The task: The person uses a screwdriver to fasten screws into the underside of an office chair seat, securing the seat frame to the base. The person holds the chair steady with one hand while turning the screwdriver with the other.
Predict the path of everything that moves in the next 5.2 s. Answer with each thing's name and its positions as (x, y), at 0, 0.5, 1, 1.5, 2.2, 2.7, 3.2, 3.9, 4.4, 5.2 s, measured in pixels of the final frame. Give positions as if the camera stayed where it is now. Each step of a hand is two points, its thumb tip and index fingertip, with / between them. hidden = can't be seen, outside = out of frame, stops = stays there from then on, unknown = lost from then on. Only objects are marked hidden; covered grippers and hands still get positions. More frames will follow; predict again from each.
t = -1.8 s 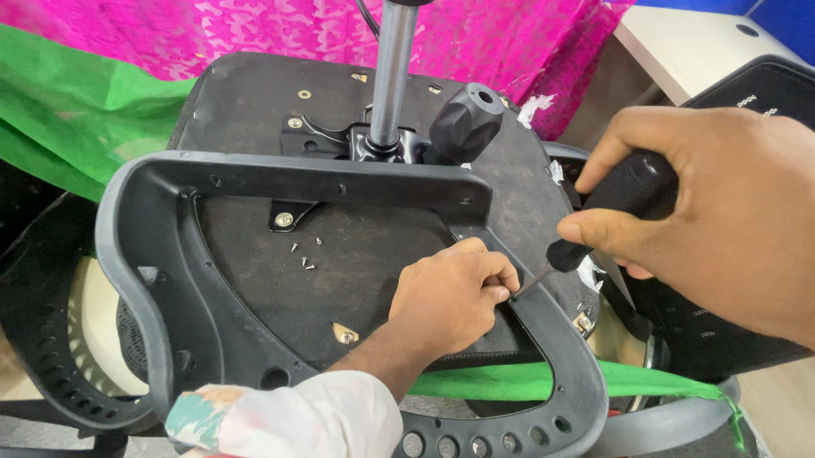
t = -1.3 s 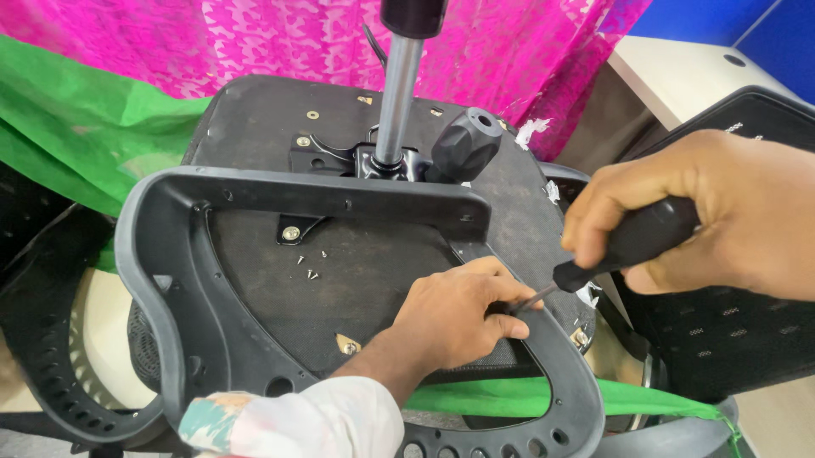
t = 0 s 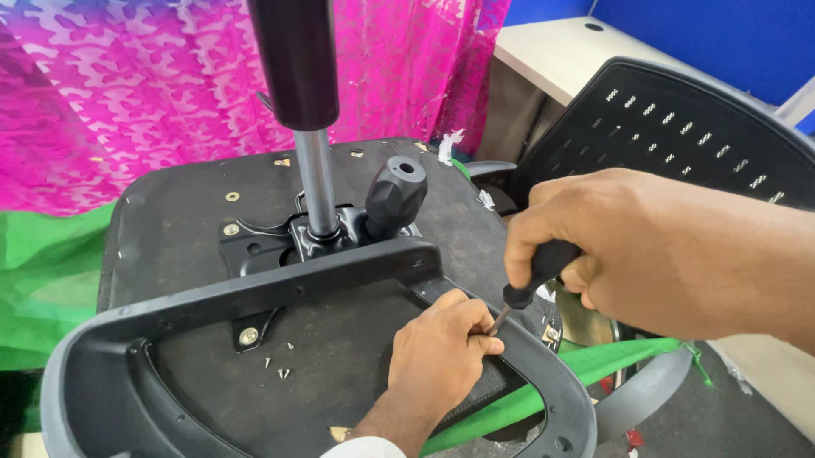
black-handled screwdriver: (535, 275) (546, 262) (537, 278) (537, 293) (546, 298) (530, 267) (546, 265) (536, 272) (536, 278) (547, 267)
right hand: (573, 288)/(535, 283) (550, 254)/(545, 220) (548, 212)/(529, 217) (575, 219)/(536, 246) (560, 183)/(536, 230) (538, 218)/(517, 197) (564, 177)/(551, 221) (550, 206)/(547, 215) (555, 211)/(528, 241) (582, 211)/(554, 214)

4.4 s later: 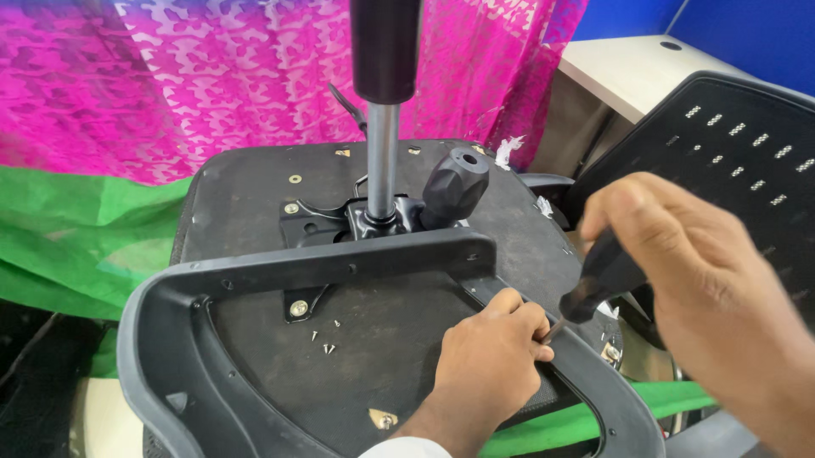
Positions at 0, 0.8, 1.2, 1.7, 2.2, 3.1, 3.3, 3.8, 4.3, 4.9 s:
black-handled screwdriver: (602, 274) (615, 264) (607, 258) (596, 268) (592, 254) (627, 252) (627, 251) (631, 257) (633, 261) (623, 251)
left hand: (544, 351)/(538, 346) (544, 346)/(542, 343) (542, 345)/(535, 341) (538, 345)/(534, 341) (544, 344)/(539, 342) (565, 334)/(570, 326) (566, 324)/(588, 318) (577, 335)/(561, 325) (576, 331)/(569, 326) (578, 328)/(577, 320)
right hand: (633, 203)/(596, 235) (663, 206)/(627, 209) (620, 187)/(600, 199) (605, 189)/(604, 187) (634, 204)/(590, 184) (670, 223)/(663, 193) (689, 224)/(646, 200) (673, 247)/(654, 211) (666, 240)/(635, 211) (655, 236)/(631, 208)

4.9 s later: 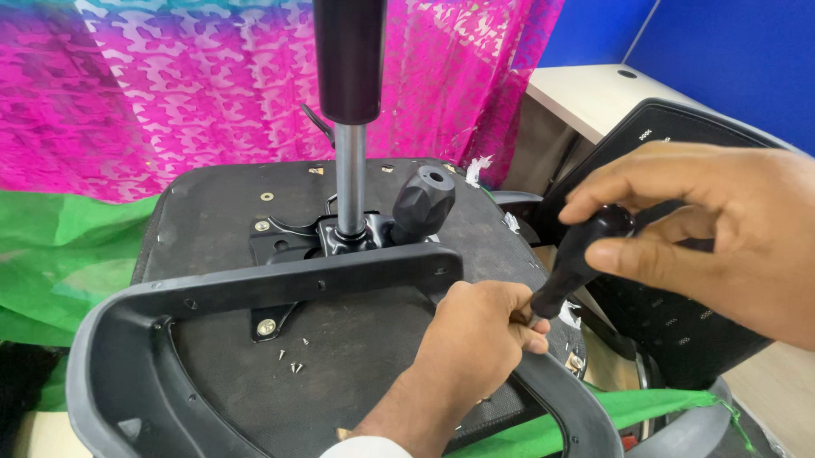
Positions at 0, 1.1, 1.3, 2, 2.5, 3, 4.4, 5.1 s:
black-handled screwdriver: (576, 262) (601, 297) (587, 274) (586, 276) (603, 287) (605, 296) (503, 229) (521, 224)
left hand: (540, 337)/(539, 330) (514, 358)/(524, 352) (509, 356)/(517, 344) (470, 352)/(482, 360) (476, 350)/(482, 358) (459, 336)/(470, 343) (444, 296)/(445, 316) (438, 296)/(443, 315)
right hand: (602, 248)/(582, 222) (642, 231)/(602, 204) (605, 208)/(615, 199) (596, 203)/(609, 211) (647, 222)/(634, 224) (636, 244)/(640, 211) (492, 222)/(506, 201) (518, 214)/(518, 192)

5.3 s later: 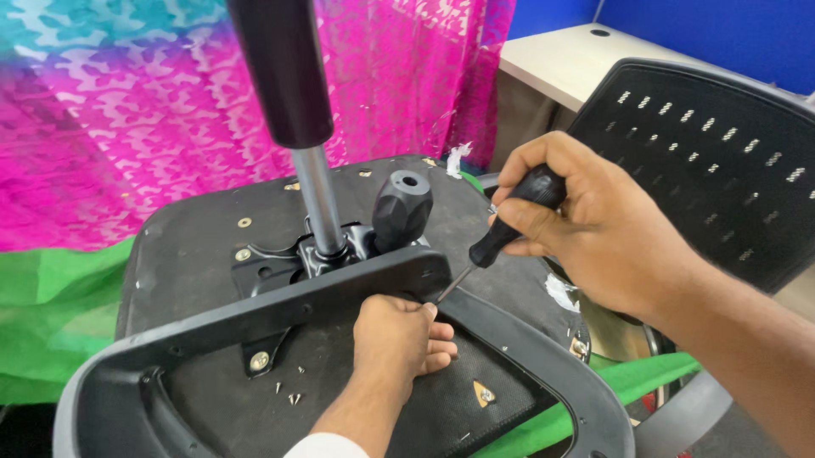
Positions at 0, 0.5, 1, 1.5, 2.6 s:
black-handled screwdriver: (507, 224) (485, 224) (467, 227) (452, 220) (452, 221)
left hand: (430, 307)/(434, 315) (428, 313)/(433, 322) (428, 310)/(434, 320) (430, 309)/(437, 319) (441, 295)/(443, 274)
right hand: (504, 208)/(500, 188) (485, 204)/(483, 165) (460, 188)/(437, 154) (463, 179)/(438, 160) (485, 186)/(447, 175)

